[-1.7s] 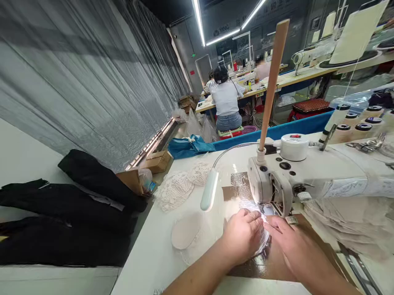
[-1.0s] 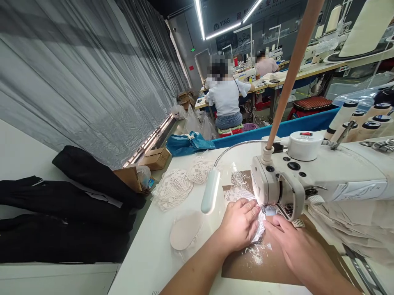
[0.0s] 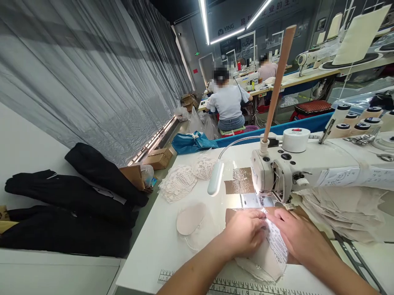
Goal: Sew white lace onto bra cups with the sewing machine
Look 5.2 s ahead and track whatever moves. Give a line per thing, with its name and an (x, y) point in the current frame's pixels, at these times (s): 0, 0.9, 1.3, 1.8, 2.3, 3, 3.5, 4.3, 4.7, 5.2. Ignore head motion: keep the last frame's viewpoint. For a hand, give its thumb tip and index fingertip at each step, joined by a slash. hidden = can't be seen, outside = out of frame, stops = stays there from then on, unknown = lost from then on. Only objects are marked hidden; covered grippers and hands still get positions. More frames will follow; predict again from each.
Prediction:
bra cup with white lace: (266, 248) (259, 236) (260, 241) (256, 234) (254, 223) (254, 222) (252, 218) (248, 217) (251, 217) (244, 201)
left hand: (266, 235)/(271, 228) (256, 226)/(261, 208) (259, 230)/(262, 211) (257, 225)/(262, 205) (248, 221)/(260, 209) (253, 224)/(257, 223) (261, 233)/(268, 228) (260, 231)/(267, 222) (258, 232)/(266, 218) (251, 214)/(261, 203)
right hand: (283, 225)/(266, 218) (279, 220)/(263, 214) (279, 221)/(264, 217) (281, 219)/(264, 213) (277, 219)/(264, 216) (283, 235)/(272, 238) (286, 236)/(273, 238) (284, 235)/(270, 233) (284, 234)/(270, 233) (281, 221)/(264, 213)

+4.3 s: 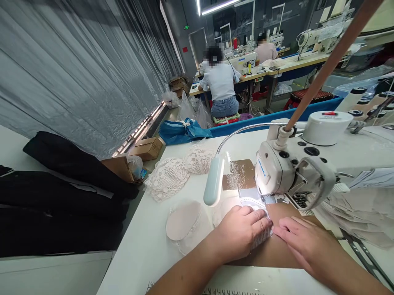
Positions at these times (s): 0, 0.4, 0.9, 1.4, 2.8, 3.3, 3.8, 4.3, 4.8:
bra cup with white lace: (249, 217) (251, 216) (243, 198) (241, 195) (259, 237) (257, 235) (256, 235) (252, 222) (251, 219)
left hand: (263, 234)/(271, 223) (260, 234)/(268, 218) (252, 213)/(262, 201) (251, 212)/(262, 203) (267, 228)/(265, 222) (268, 233)/(265, 217) (262, 231)/(266, 216) (260, 222)/(266, 207) (262, 225)/(267, 212)
right hand: (289, 236)/(272, 233) (289, 236)/(272, 234) (286, 220)/(266, 211) (286, 217)/(263, 205) (284, 224)/(266, 214) (284, 224)/(267, 217) (286, 222)/(265, 215) (285, 220)/(265, 209) (283, 223)/(265, 212)

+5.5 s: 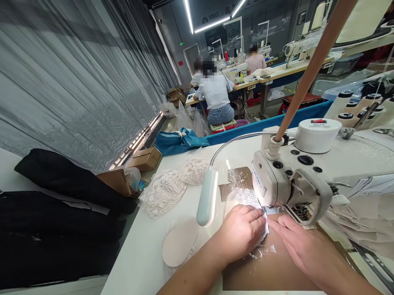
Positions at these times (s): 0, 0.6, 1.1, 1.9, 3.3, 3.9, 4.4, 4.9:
bra cup with white lace: (246, 213) (242, 212) (243, 212) (243, 210) (242, 206) (236, 201) (218, 200) (219, 196)
bra cup with white lace: (180, 243) (180, 243) (180, 243) (180, 243) (180, 243) (180, 243) (180, 243) (203, 275)
left hand: (266, 230)/(268, 221) (261, 223)/(261, 215) (266, 237)/(268, 228) (267, 233)/(266, 213) (265, 232)/(267, 227) (252, 214)/(254, 209) (232, 209)/(234, 199) (189, 265)/(189, 264)

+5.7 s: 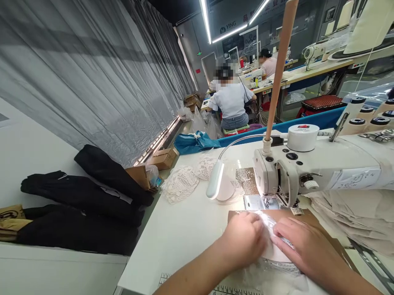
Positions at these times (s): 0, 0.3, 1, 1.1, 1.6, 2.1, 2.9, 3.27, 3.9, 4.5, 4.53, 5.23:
bra cup with white lace: (272, 244) (270, 244) (257, 236) (258, 235) (255, 235) (255, 236) (253, 234) (255, 234) (254, 235) (253, 232) stops
left hand: (263, 232)/(264, 231) (267, 235)/(269, 219) (255, 227)/(265, 214) (261, 232)/(267, 219) (263, 225)/(261, 222) (261, 212)/(261, 219) (260, 213)/(259, 219) (259, 212)/(259, 217) (260, 218)/(260, 216) (258, 217)/(263, 211) (259, 219)/(264, 212) (260, 223)/(269, 211)
right hand: (276, 236)/(282, 242) (276, 227)/(268, 216) (279, 220)/(274, 220) (281, 220)/(278, 224) (279, 227)/(271, 225) (279, 228)/(272, 228) (272, 216)/(265, 213) (272, 220)/(267, 225) (274, 224)/(276, 232) (281, 221)/(269, 211) (280, 220)/(270, 211) (284, 222)/(269, 213)

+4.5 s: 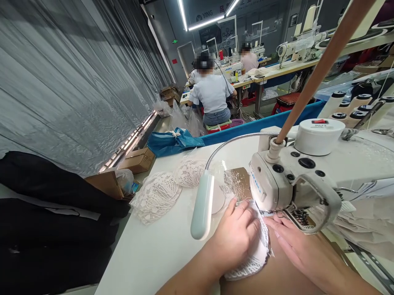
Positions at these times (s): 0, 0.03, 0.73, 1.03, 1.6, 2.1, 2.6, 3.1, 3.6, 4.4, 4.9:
bra cup with white lace: (249, 245) (249, 245) (249, 242) (249, 239) (246, 227) (244, 220) stops
left hand: (255, 231)/(260, 222) (257, 234)/(262, 224) (259, 239)/(267, 223) (258, 235)/(267, 220) (258, 227)/(261, 215) (264, 244)/(258, 236) (255, 234)/(252, 238) (257, 242)/(267, 228) (260, 241)/(264, 223) (253, 246)/(266, 233) (257, 249)/(267, 243)

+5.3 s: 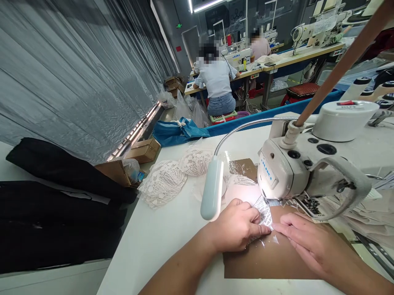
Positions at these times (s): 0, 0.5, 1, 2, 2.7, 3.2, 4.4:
bra cup with white lace: (249, 206) (248, 205) (246, 201) (239, 195) (255, 225) (256, 225) (249, 209)
left hand: (260, 236)/(270, 232) (266, 226)/(268, 214) (261, 221)/(267, 208) (258, 214)/(259, 201) (270, 233)/(271, 217) (275, 233)/(274, 214) (258, 222)/(266, 209)
right hand: (292, 236)/(273, 233) (295, 241)/(270, 232) (294, 230)/(270, 222) (292, 226)/(271, 213) (290, 241)/(281, 246) (292, 239)/(280, 242) (290, 228)/(271, 219)

